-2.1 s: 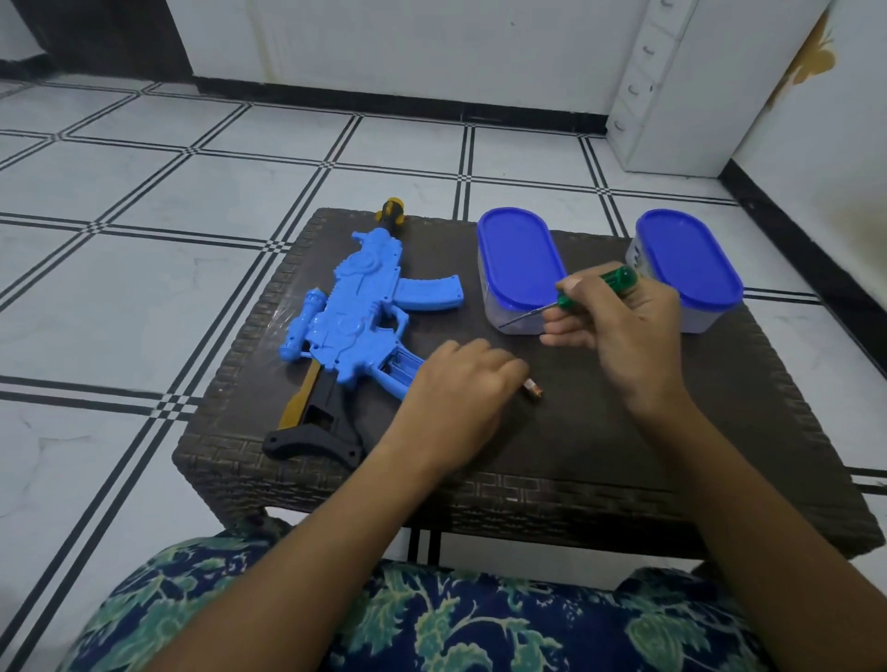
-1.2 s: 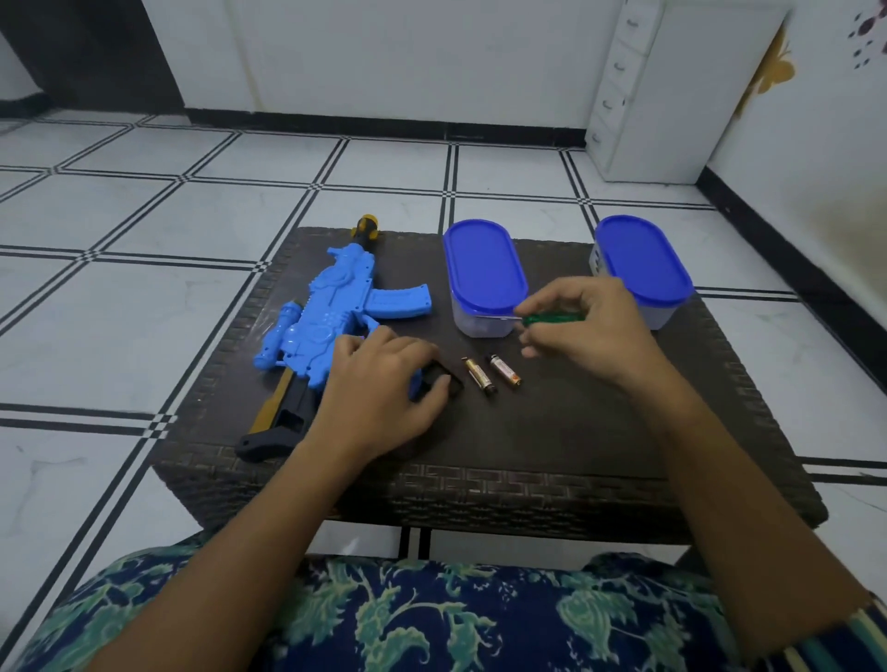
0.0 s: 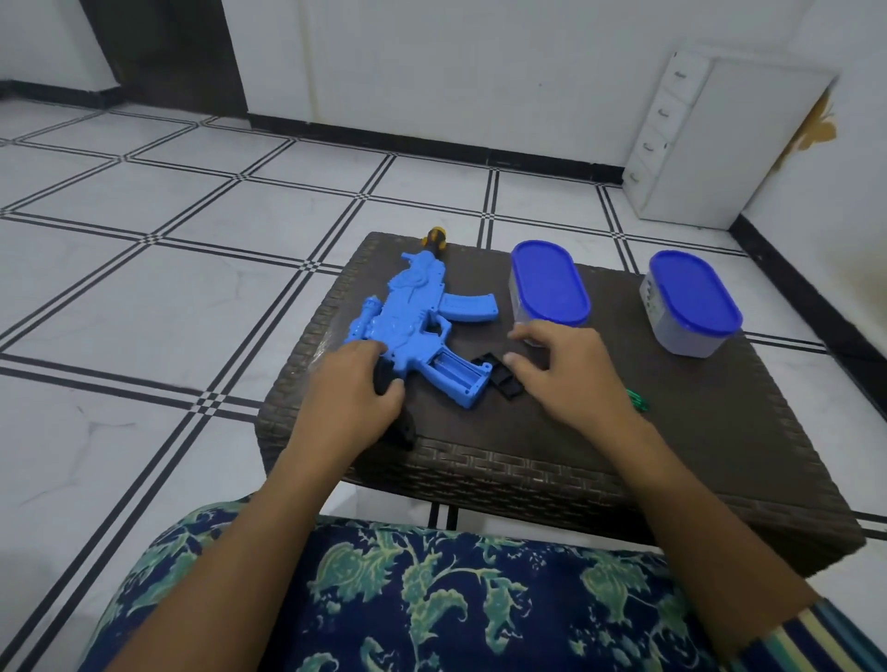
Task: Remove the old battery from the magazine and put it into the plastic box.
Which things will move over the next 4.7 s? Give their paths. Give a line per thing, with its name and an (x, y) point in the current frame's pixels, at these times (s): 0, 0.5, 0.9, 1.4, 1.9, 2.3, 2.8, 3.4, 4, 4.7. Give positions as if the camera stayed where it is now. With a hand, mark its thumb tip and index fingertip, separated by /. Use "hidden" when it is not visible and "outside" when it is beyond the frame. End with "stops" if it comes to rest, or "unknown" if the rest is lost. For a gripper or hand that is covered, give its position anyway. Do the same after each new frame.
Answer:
blue toy gun: (406, 319) (402, 318) (413, 268) (404, 280) (403, 310) (407, 312) (408, 313) (406, 314) (408, 322) (408, 322)
white and orange battery: hidden hidden hidden (423, 370) (426, 373) (429, 376) (432, 379) (446, 369) (528, 375) hidden
left hand: (401, 377)/(387, 346) (407, 377)/(385, 362) (373, 339)/(362, 285) (379, 341)/(348, 293) (385, 365)/(363, 330) (382, 376)/(387, 349) (383, 376)/(399, 353) (390, 375)/(401, 353) (519, 400)/(534, 376) (585, 372)/(600, 351)
right hand: (508, 356)/(508, 333) (426, 378)/(432, 344) (388, 357)/(433, 324) (410, 348)/(430, 338) (419, 366)/(415, 357) (421, 366)/(415, 360) (423, 371)/(416, 365) (452, 370)/(445, 356) (530, 387)/(536, 385) (697, 351)/(707, 335)

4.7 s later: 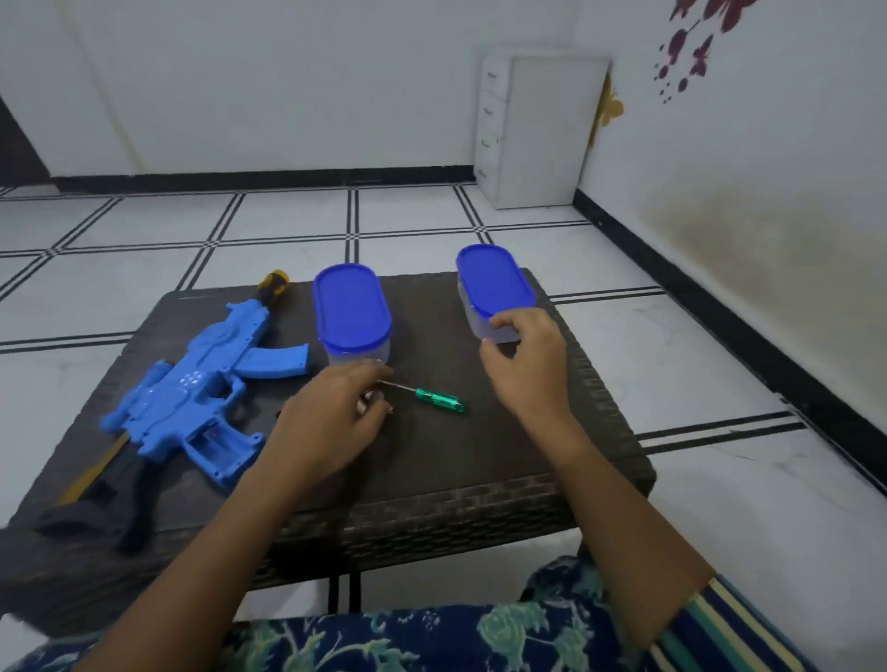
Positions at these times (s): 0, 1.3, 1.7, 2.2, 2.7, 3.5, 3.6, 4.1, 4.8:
white and orange battery: (369, 410) (369, 410) (369, 410) (369, 410) (369, 410) (369, 410) (369, 409) (369, 401) (369, 389)
white and orange battery: hidden (382, 407) (382, 407) (382, 407) (382, 407) (382, 407) (373, 396) (379, 396) (378, 387)
clear plastic box with label: (491, 313) (495, 349) (497, 351) (498, 352) (477, 320) (445, 331) stops
blue oval lid: (495, 281) (478, 300) (482, 301) (473, 301) (336, 280) (329, 310) stops
left hand: (380, 395)/(394, 368) (470, 344)/(450, 349) (482, 349)/(468, 341) (488, 350)/(479, 332) (295, 274)/(287, 264) (344, 410)/(350, 402) (343, 436)/(376, 415) (350, 424)/(373, 419) (343, 419)/(345, 410)
right hand: (488, 342)/(491, 324) (463, 373)/(495, 322) (469, 357)/(496, 320) (461, 370)/(490, 338) (448, 377)/(485, 310) (400, 369)/(403, 370) (374, 393)/(380, 387) (370, 401)/(383, 400) (366, 397)/(375, 394)

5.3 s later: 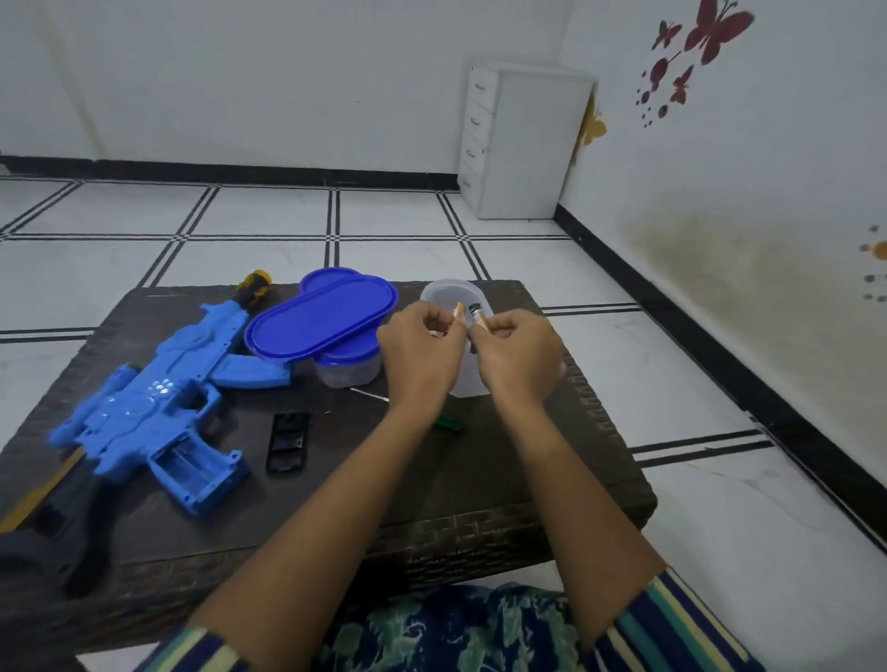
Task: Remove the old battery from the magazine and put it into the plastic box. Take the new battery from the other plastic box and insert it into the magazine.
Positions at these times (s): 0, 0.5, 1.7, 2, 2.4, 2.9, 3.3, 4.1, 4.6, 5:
black and gold battery: (459, 312) (457, 331) hidden hidden hidden hidden hidden hidden hidden hidden
white and orange battery: (480, 319) (471, 351) hidden hidden hidden hidden hidden hidden hidden hidden
white and orange battery: (477, 313) (476, 337) hidden hidden hidden hidden hidden hidden hidden hidden
blue oval lid: (322, 317) (322, 317) (458, 299) (483, 297) (466, 320) (466, 317) (469, 326) (452, 319) stops
left hand: (461, 311)/(455, 320) (457, 322)/(448, 322) (416, 309)/(417, 310) (452, 306)/(457, 346) (451, 322)/(441, 366) (450, 327)/(425, 333) (459, 295)/(438, 274) (327, 260)/(315, 257) (316, 264)/(311, 273) (323, 250)/(303, 262)
right hand: (473, 311)/(481, 331) (483, 325)/(479, 328) (478, 303)/(511, 285) (506, 302)/(502, 343) (497, 309)/(490, 333) (486, 316)/(498, 303) (465, 297)/(464, 279) (379, 267)/(385, 268) (360, 272)/(360, 283) (361, 267)/(366, 263)

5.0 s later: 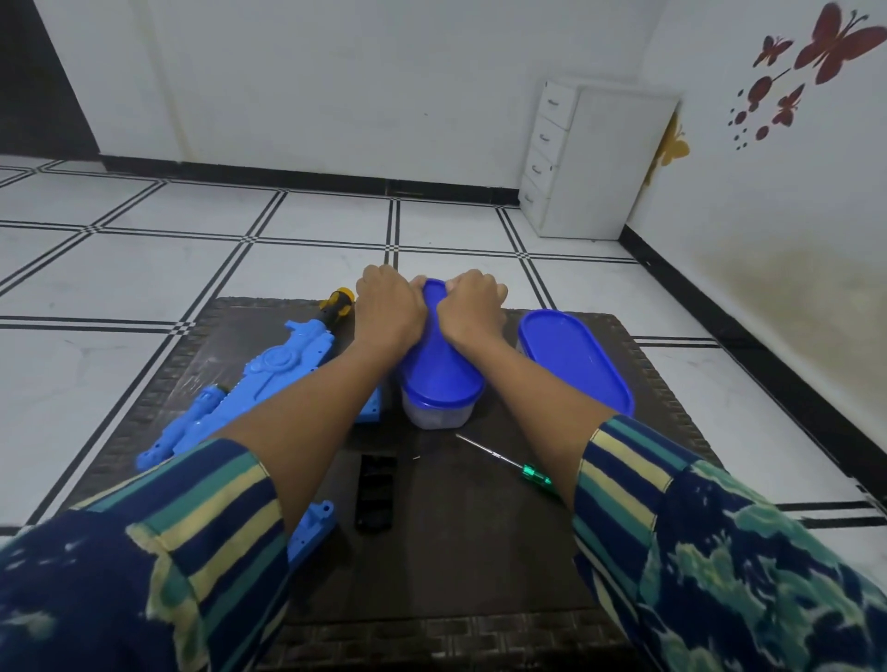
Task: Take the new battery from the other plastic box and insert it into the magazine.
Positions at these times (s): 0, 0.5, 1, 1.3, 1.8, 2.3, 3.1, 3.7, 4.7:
blue toy gun: (249, 395) (249, 395) (249, 395) (249, 395) (249, 395) (249, 395) (249, 395) (149, 476) (168, 452)
blue oval lid: (441, 346) (441, 346) (443, 314) (485, 289) (601, 351) (594, 360) stops
red battery: hidden hidden (429, 395) (429, 395) (429, 395) hidden hidden (399, 348) (314, 466)
left hand: (416, 272)/(391, 282) (422, 270)/(395, 311) (419, 228)/(410, 273) (444, 202)/(437, 253) (539, 337)/(523, 302) (493, 332)/(485, 317) (340, 410)/(354, 404) (270, 483)/(287, 468) (249, 455)/(269, 446)
right hand: (453, 292)/(456, 287) (451, 262)/(458, 287) (436, 236)/(432, 260) (487, 275)/(484, 272) (567, 380)/(560, 352) (566, 355)/(554, 352) (431, 392)/(422, 391) (407, 344)/(385, 340) (315, 431)/(299, 430)

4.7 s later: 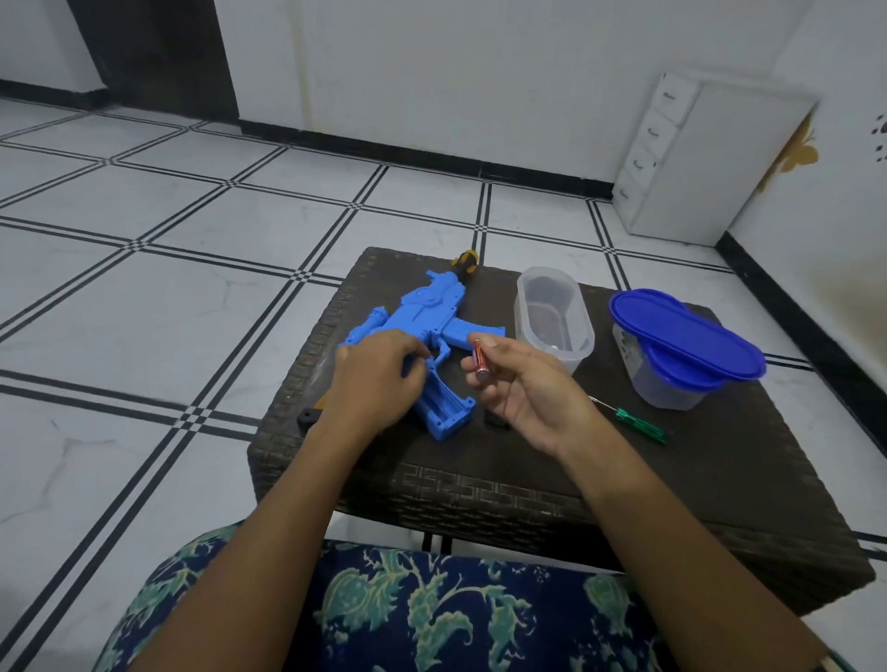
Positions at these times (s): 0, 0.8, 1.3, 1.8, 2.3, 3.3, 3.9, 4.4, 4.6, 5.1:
red battery: (481, 363) (438, 387) (431, 392) (425, 397) (426, 398) (432, 408) hidden hidden hidden hidden
white battery: hidden hidden hidden hidden hidden hidden hidden hidden (538, 314) (488, 345)
right hand: (479, 342)/(465, 341) (436, 394)/(433, 386) (448, 396)/(432, 407) (441, 409)/(425, 393) (438, 406)/(424, 366) (485, 334)/(479, 329) (551, 330)/(533, 344) (554, 335)/(546, 349) (540, 309)/(546, 310) (494, 338)/(481, 316)

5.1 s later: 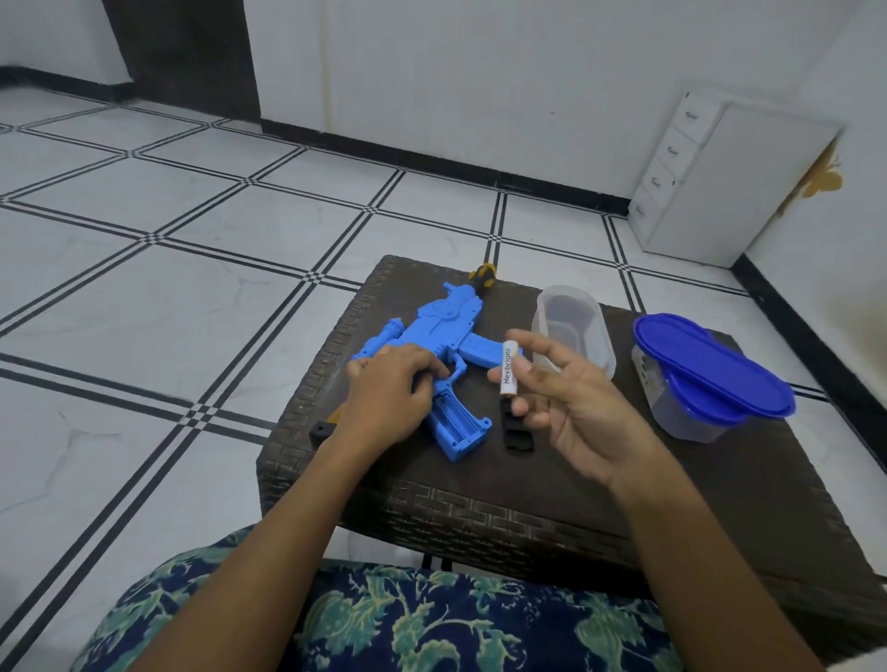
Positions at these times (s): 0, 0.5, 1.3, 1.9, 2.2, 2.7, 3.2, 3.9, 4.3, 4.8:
white battery: (509, 369) (499, 372) (469, 388) (441, 414) (447, 428) (441, 420) (448, 428) stops
right hand: (515, 363)/(501, 337) (502, 372)/(482, 354) (467, 389)/(489, 367) (434, 408)/(425, 397) (416, 456)/(426, 407) (414, 438)/(436, 414) (438, 412)/(445, 394) (568, 355)/(561, 356) (568, 355)/(554, 358) (526, 338)/(519, 320)

